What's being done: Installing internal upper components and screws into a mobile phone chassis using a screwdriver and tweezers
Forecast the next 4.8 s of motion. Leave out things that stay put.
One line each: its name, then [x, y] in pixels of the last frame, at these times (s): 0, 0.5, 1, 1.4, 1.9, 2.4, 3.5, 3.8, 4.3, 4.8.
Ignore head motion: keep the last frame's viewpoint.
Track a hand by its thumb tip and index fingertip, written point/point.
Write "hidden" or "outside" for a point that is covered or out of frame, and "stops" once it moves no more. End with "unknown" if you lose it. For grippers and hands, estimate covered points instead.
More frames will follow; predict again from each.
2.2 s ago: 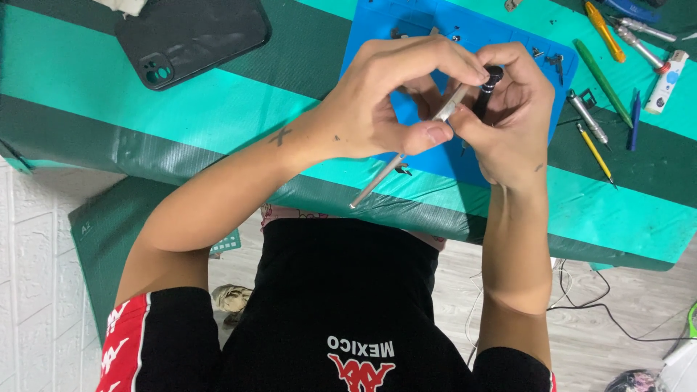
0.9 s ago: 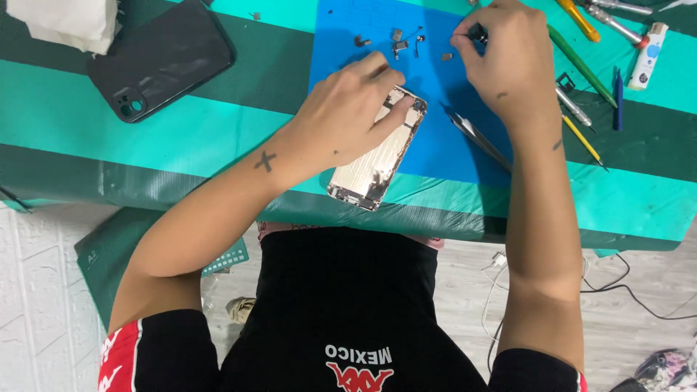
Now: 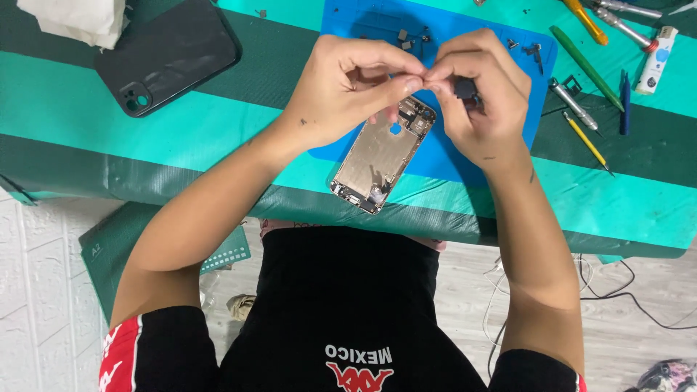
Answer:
black precision screwdriver: [468, 93] [484, 95] [513, 71] [526, 89] [498, 93] [478, 98] [513, 105] [512, 110] [506, 113] [509, 99]
tiny screw: [424, 81] [426, 103] [421, 86] [416, 72] [409, 53] [404, 50] [419, 65] stops
left hand: [415, 83]/[425, 76] [420, 105]/[424, 101] [418, 88]/[419, 88] [400, 43]/[407, 44] [407, 59]/[415, 56] [410, 64]/[418, 52] [415, 69]/[424, 68] [414, 73]/[425, 71] [414, 75]/[421, 70] [412, 75]/[421, 66]
right hand: [433, 72]/[430, 71] [426, 91]/[442, 87] [495, 76]/[491, 38] [551, 109]/[530, 79] [524, 123]/[509, 90] [484, 116]/[478, 92] [528, 127]/[538, 98] [523, 134]/[537, 102] [512, 137]/[530, 107] [493, 103]/[524, 94]

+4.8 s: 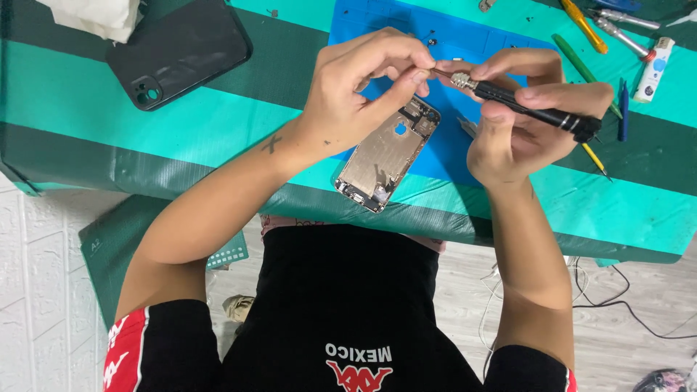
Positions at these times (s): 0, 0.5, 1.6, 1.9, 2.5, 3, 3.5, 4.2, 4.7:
gold phone chassis: [387, 155] [387, 155] [387, 155] [387, 155] [395, 143] [390, 138] [393, 147] stops
black precision screwdriver: [514, 100] [516, 103] [524, 97] [557, 85] [526, 141] [489, 165] [463, 173] [456, 170] [452, 166]
left hand: [421, 75]/[429, 67] [420, 77]/[429, 71] [424, 81]/[430, 47] [397, 77]/[387, 75] [391, 187]/[370, 113] [347, 130]/[404, 114] [354, 136]/[404, 132] [344, 139]/[405, 134] [348, 138]/[406, 134]
right hand: [500, 103]/[528, 96] [498, 104]/[538, 100] [509, 103]/[543, 99] [532, 89]/[588, 77] [494, 143]/[537, 127] [470, 160]/[534, 151] [440, 171]/[492, 172] [434, 170]/[481, 171] [444, 171]/[479, 164]

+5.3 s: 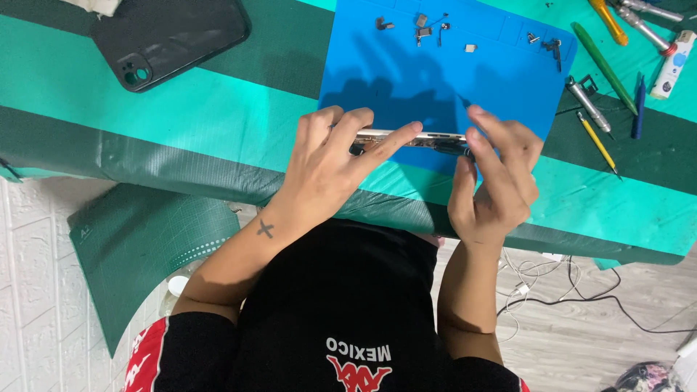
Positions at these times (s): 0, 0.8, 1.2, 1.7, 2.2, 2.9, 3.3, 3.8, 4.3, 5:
gold phone chassis: [397, 139] [397, 140] [396, 140] [397, 141] [393, 142] [398, 120] [397, 115] [405, 133] [402, 142] [402, 142]
black precision screwdriver: [461, 150] [452, 148] [456, 148] [452, 149] [438, 154] [577, 131] [517, 95] hidden hidden hidden
small metal bracket: [421, 20] [421, 20] [421, 20] [421, 20] [421, 20] [421, 20] [421, 20] [421, 20] [438, 15] [472, 5]
left hand: [361, 126]/[415, 123] [358, 125]/[414, 123] [360, 125]/[413, 122] [362, 126]/[415, 123] [362, 126]/[414, 121] [378, 142]/[402, 79] [388, 148]/[362, 84] [424, 178]/[375, 84] [373, 31]/[390, 41] [461, 12]/[477, 19]
right hand: [465, 153]/[469, 134] [466, 146]/[470, 136] [476, 143]/[472, 125] [469, 147]/[466, 130] [454, 139]/[449, 138] [586, 96]/[605, 84] [502, 98]/[508, 67] [470, 48]/[473, 47] [479, 62]/[478, 57] [492, 39]/[487, 18]

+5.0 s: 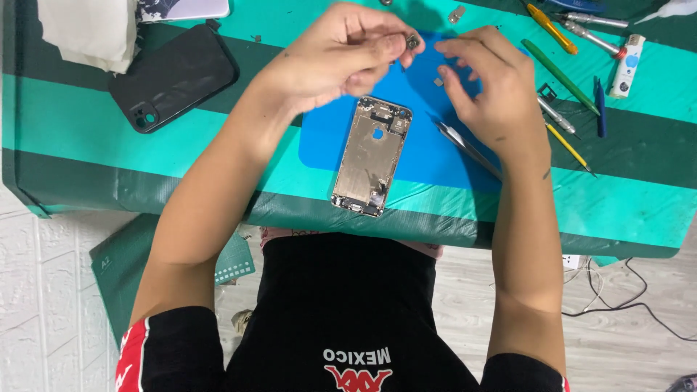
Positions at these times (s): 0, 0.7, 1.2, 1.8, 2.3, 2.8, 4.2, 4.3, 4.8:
small metal bracket: [412, 41] [428, 96] [439, 102] [444, 112] [475, 104] [529, 46] [501, 50] [494, 53] [455, 77]
short black antenna cable: [405, 62] [405, 62] [405, 62] [405, 62] [405, 62] [405, 62] [411, 77] [413, 79] [392, 74]
left hand: [407, 47]/[424, 51] [424, 103]/[435, 92] [438, 112]/[435, 96] [439, 113]/[435, 108] [433, 73]/[432, 68] [390, 69]/[385, 47] [401, 71]/[394, 79] [403, 73]/[394, 82] [383, 86]/[378, 81]
right hand: [444, 64]/[437, 48] [427, 102]/[430, 84] [433, 100]/[447, 97] [444, 116]/[453, 108] [476, 96]/[475, 92] [525, 42]/[534, 47] [496, 50]/[508, 44] [489, 52]/[501, 47] [459, 72]/[461, 83]

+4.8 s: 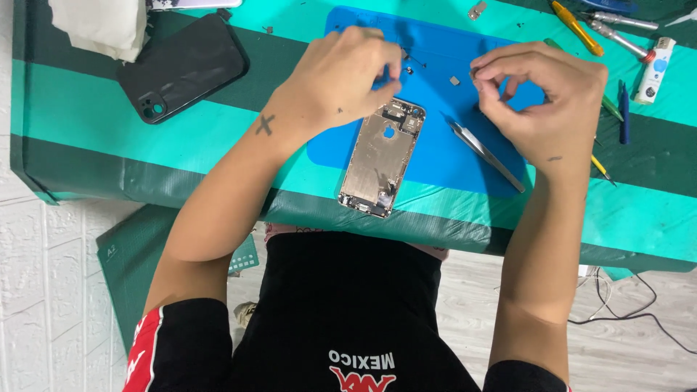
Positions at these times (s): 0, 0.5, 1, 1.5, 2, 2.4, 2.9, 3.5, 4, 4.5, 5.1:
gold phone chassis: [381, 157] [394, 154] [401, 174] [407, 206] [405, 200] [393, 192] [365, 188] [347, 198] [357, 198] [415, 189] [445, 159]
small metal bracket: [474, 74] [462, 96] [484, 124] [508, 146] [500, 151] [478, 154] [447, 168] [419, 164] [421, 161] [471, 141] hidden
left hand: [397, 81]/[392, 76] [411, 104]/[402, 99] [426, 132]/[423, 120] [448, 152]/[441, 144] [446, 137]/[435, 131] [448, 133]/[436, 127] [432, 137]/[425, 137] [424, 147]/[410, 152] [427, 138]/[417, 146] [423, 147]/[423, 135] [448, 147]/[444, 146]
right hand: [478, 69]/[479, 80] [459, 97]/[467, 100] [487, 129]/[492, 102] [508, 159]/[517, 125] [491, 159]/[508, 145] [479, 155]/[490, 144] [461, 165]/[455, 169] [431, 187]/[428, 171] [424, 182]/[436, 171] [474, 145]/[483, 140] [482, 149]/[491, 153]

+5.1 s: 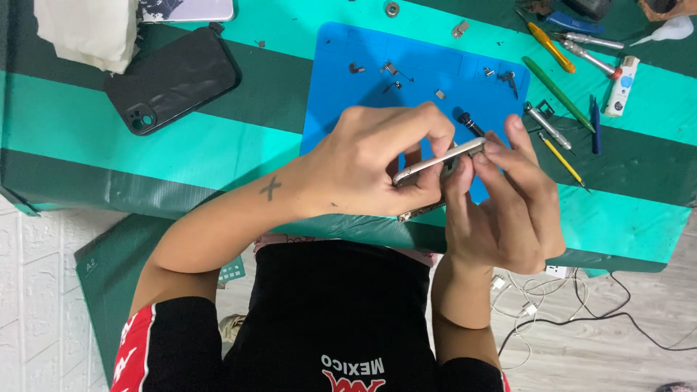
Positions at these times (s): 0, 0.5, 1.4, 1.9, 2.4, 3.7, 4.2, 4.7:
gold phone chassis: [436, 169] [445, 178] [420, 206] [408, 208] [401, 198] [377, 152] stops
short black antenna cable: [392, 86] [392, 86] [392, 86] [392, 86] [392, 86] [406, 70] [437, 79] [440, 99]
left hand: [439, 158]/[436, 157] [441, 170]/[442, 168] [431, 167]/[436, 160] [433, 166]/[436, 158] [428, 153]/[430, 151] [390, 76]/[385, 76] [410, 86]/[402, 109] [421, 118]/[416, 117]
right hand: [470, 159]/[478, 162] [471, 165]/[485, 167] [488, 169]/[486, 147] [469, 160]/[470, 155] [463, 155]/[457, 146] [438, 82]/[435, 62] [432, 98]/[433, 93] [442, 114]/[452, 107]

